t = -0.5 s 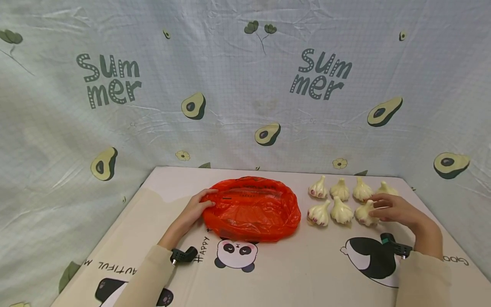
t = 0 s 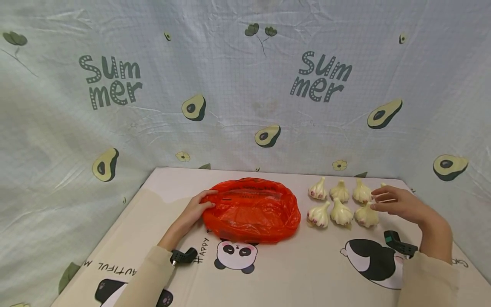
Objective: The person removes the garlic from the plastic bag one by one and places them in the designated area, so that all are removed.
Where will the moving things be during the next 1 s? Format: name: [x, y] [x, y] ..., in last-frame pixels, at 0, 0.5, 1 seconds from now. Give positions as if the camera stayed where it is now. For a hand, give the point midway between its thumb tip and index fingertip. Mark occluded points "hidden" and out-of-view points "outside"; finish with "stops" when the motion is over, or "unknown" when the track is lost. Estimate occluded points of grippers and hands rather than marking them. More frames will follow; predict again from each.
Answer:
right hand: [367, 200] [359, 188] [349, 182]

